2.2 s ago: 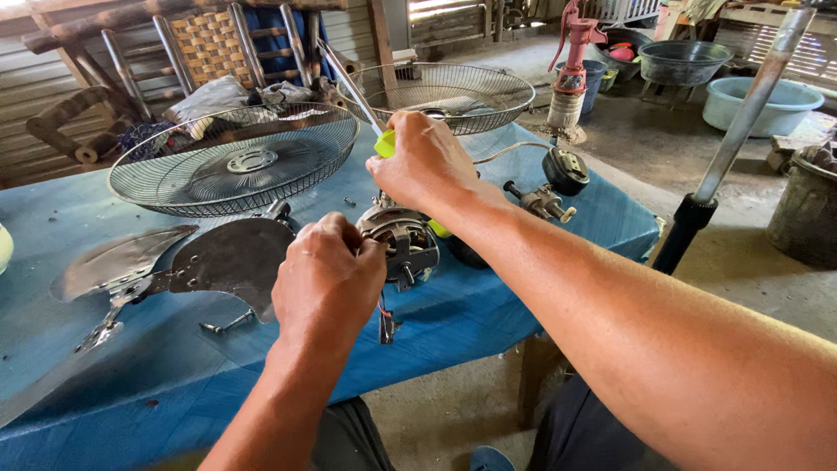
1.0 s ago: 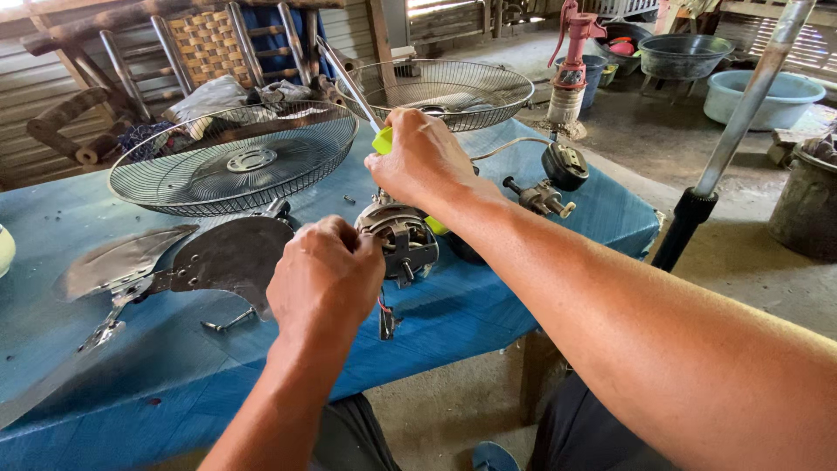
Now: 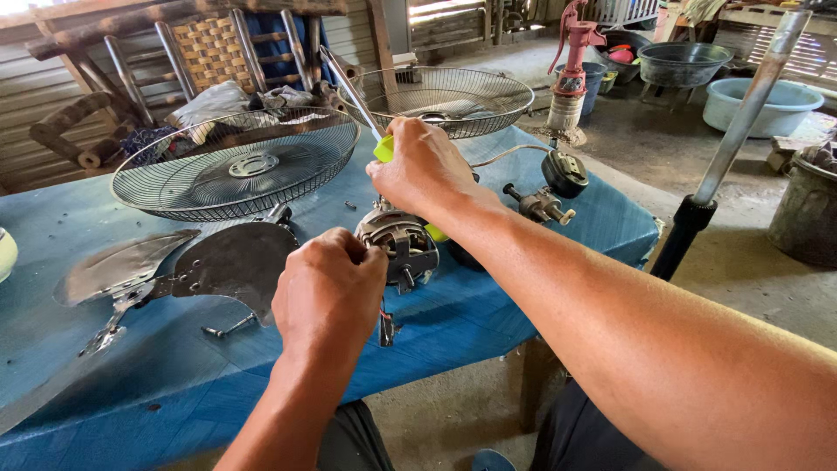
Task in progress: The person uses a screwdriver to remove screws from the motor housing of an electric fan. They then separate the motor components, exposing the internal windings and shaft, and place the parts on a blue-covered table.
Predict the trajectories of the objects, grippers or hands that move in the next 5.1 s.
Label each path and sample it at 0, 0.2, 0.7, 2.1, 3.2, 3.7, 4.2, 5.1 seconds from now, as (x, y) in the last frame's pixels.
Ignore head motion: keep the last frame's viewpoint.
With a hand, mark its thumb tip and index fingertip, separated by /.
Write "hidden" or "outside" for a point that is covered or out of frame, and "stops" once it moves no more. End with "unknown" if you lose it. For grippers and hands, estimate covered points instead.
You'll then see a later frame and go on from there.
green and black screwdriver: (386, 149) (385, 148) (384, 148) (441, 255) (440, 256) (450, 250) (503, 292) (431, 352)
metal fan motor with wires: (399, 247) (400, 246) (398, 248) (389, 247) (381, 244) (390, 240) (389, 243) (395, 247)
small motor housing screw: hidden (366, 247) hidden (227, 310) (227, 310) hidden hidden hidden
left hand: (372, 254)/(366, 266) (369, 259)/(362, 266) (371, 272)/(355, 288) (365, 263)/(323, 248) (339, 226)/(355, 224) (378, 200)/(357, 204) (414, 213)/(398, 227) (423, 215)/(408, 238)
right hand: (371, 166)/(388, 140) (368, 166)/(386, 137) (368, 166)/(388, 137) (418, 272)/(436, 245) (407, 265)/(414, 265) (414, 260)/(419, 262) (461, 280)/(476, 293) (435, 366)/(419, 345)

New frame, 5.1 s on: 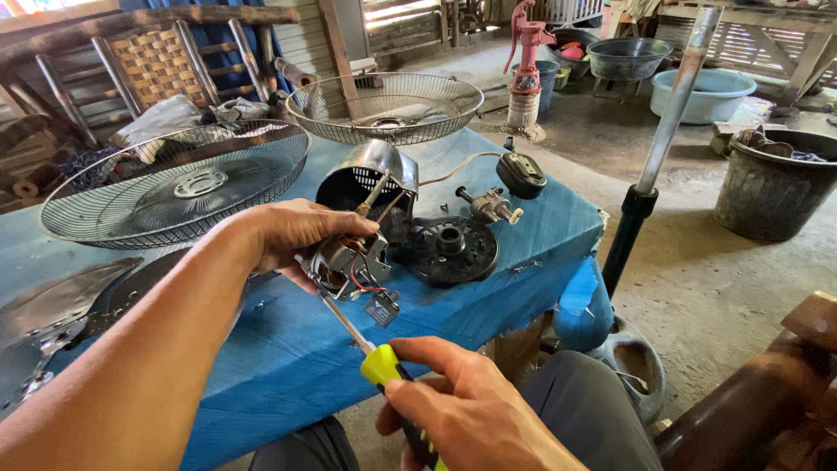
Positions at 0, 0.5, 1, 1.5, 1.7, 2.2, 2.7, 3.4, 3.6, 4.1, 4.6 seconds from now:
green and black screwdriver: (385, 368) (376, 346) (377, 347) (383, 346) (383, 348) (383, 347) (379, 342) (384, 325) (387, 324) (381, 336) (381, 327)
left hand: (373, 226)/(362, 249) (375, 223)/(367, 249) (376, 223)/(366, 248) (377, 222)/(366, 247) (380, 220)/(367, 248) (378, 223)/(365, 249) (378, 223)/(368, 247) (382, 224)/(370, 248) (380, 224)/(369, 248) (368, 197)/(354, 228) (362, 295)/(369, 324)
right hand: (387, 383)/(374, 360) (379, 360)/(370, 344) (381, 366)/(378, 340) (396, 349)/(378, 348) (393, 352)/(376, 351) (389, 352)/(373, 351) (383, 338)/(381, 326) (399, 330)/(395, 336) (415, 332)/(401, 331) (391, 339)/(380, 352) (371, 354)/(388, 304)

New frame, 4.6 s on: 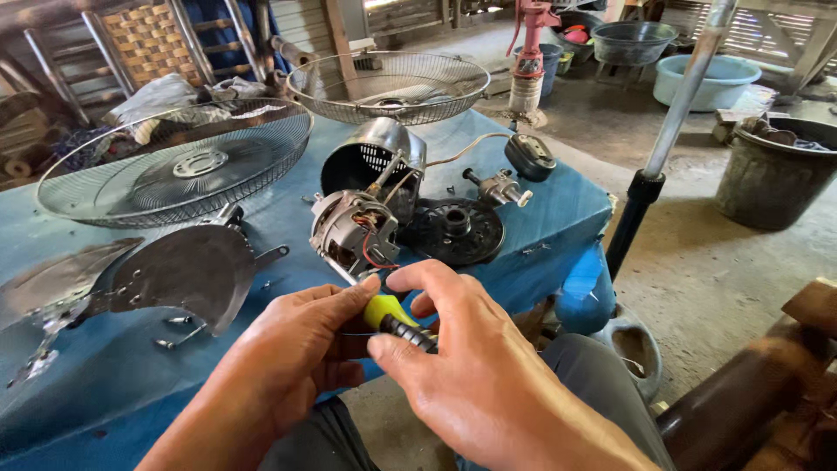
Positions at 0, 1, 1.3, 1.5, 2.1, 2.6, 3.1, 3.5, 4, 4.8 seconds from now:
green and black screwdriver: (385, 311) (387, 322) (383, 323) (384, 325) (380, 333) (375, 331) (374, 335) (373, 335) (384, 333) (416, 343)
left hand: (365, 279)/(372, 309) (363, 304)/(387, 326) (348, 317)/(370, 317) (372, 297)/(393, 305) (356, 311)/(371, 318) (351, 308)/(367, 321) (358, 296)/(383, 314) (351, 301)/(371, 322) (368, 307)/(386, 322) (329, 256)/(329, 266)
right hand: (376, 338)/(393, 288) (436, 357)/(427, 392) (439, 346)/(428, 372) (413, 352)/(423, 358) (416, 375)/(401, 356) (426, 359)/(408, 379) (402, 360)/(392, 356) (423, 361)/(405, 385) (420, 348)/(398, 375) (445, 360)/(427, 371)

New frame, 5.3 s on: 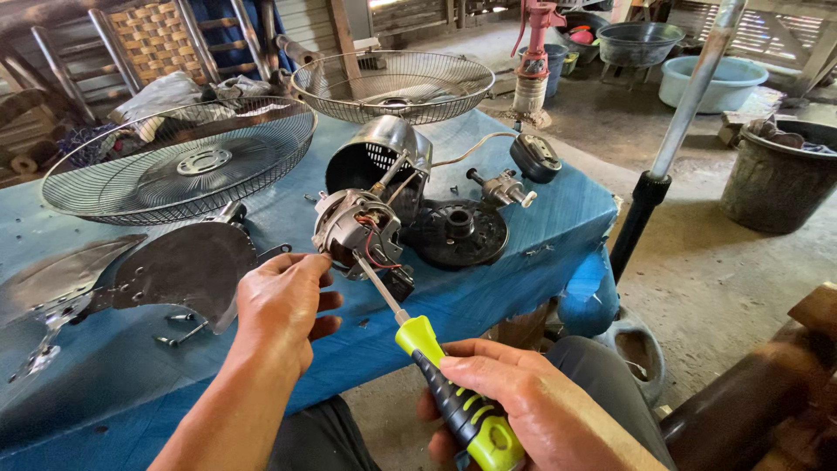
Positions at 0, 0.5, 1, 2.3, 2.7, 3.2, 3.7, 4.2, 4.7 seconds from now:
small motor housing screw: (334, 254) (334, 255) (333, 256) hidden hidden hidden hidden (179, 317) (180, 321)
left hand: (325, 254)/(330, 262) (338, 255)/(339, 266) (338, 253)/(319, 259) (332, 252)/(322, 261) (332, 253)/(327, 260) (343, 264)/(350, 281) (216, 335)/(210, 354) (173, 320)/(154, 331) (173, 300)/(153, 303)
right hand: (449, 355)/(427, 362) (452, 354)/(430, 358) (451, 352)/(428, 364) (454, 359)/(428, 366) (453, 357)/(429, 365) (454, 354)/(430, 364) (447, 359)/(416, 374) (456, 360)/(425, 373) (444, 359)/(418, 365)

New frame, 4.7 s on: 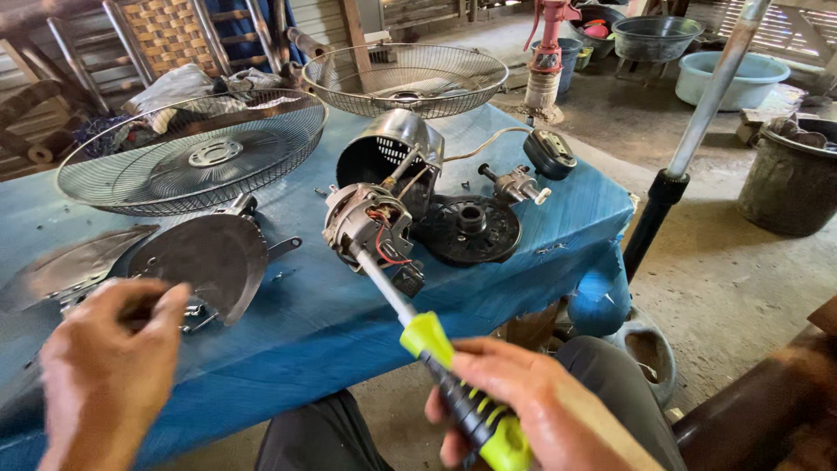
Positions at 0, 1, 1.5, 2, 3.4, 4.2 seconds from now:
green and black screwdriver: (426, 338) (403, 212) (406, 213) (406, 210) (449, 158) (481, 153)
metal fan motor with wires: (366, 224) (372, 236) (372, 233) (374, 229) (388, 188) (418, 167)
left hand: (184, 293)/(165, 296) (361, 178)/(370, 200) (365, 168)/(387, 193) (365, 175)/(381, 198) (329, 169)/(361, 182) (359, 181)/(371, 164)
right hand: (455, 357)/(428, 362) (356, 225)/(415, 237) (365, 227)/(402, 234) (359, 230)/(403, 231) (405, 146)/(421, 187) (452, 120)/(456, 161)

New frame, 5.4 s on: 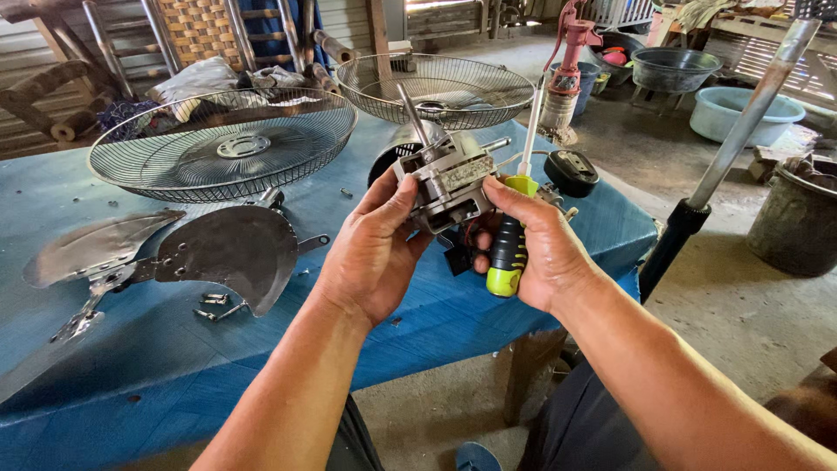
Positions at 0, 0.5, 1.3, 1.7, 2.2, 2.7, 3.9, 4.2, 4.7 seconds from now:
green and black screwdriver: (521, 190) (522, 194) (497, 196) (474, 203) (477, 201) (466, 182) (412, 199) (425, 163) (444, 140)
metal fan motor with wires: (446, 181) (445, 179) (423, 197) (412, 210) (390, 222) (399, 223) (398, 233) (396, 219) (406, 219)
left hand: (407, 178)/(422, 155) (399, 178)/(415, 150) (371, 188)/(408, 185) (362, 186)/(421, 193) (359, 211)/(393, 205) (388, 219)/(404, 211) (398, 225)/(405, 220) (396, 222)/(402, 211) (401, 231)/(406, 215)
right hand: (490, 182)/(483, 192) (485, 190)/(484, 187) (446, 186)/(455, 200) (432, 189)/(440, 210) (447, 223)/(460, 222) (467, 226)/(464, 166) (444, 212)/(422, 170) (457, 206)/(437, 154) (460, 162)/(461, 155)

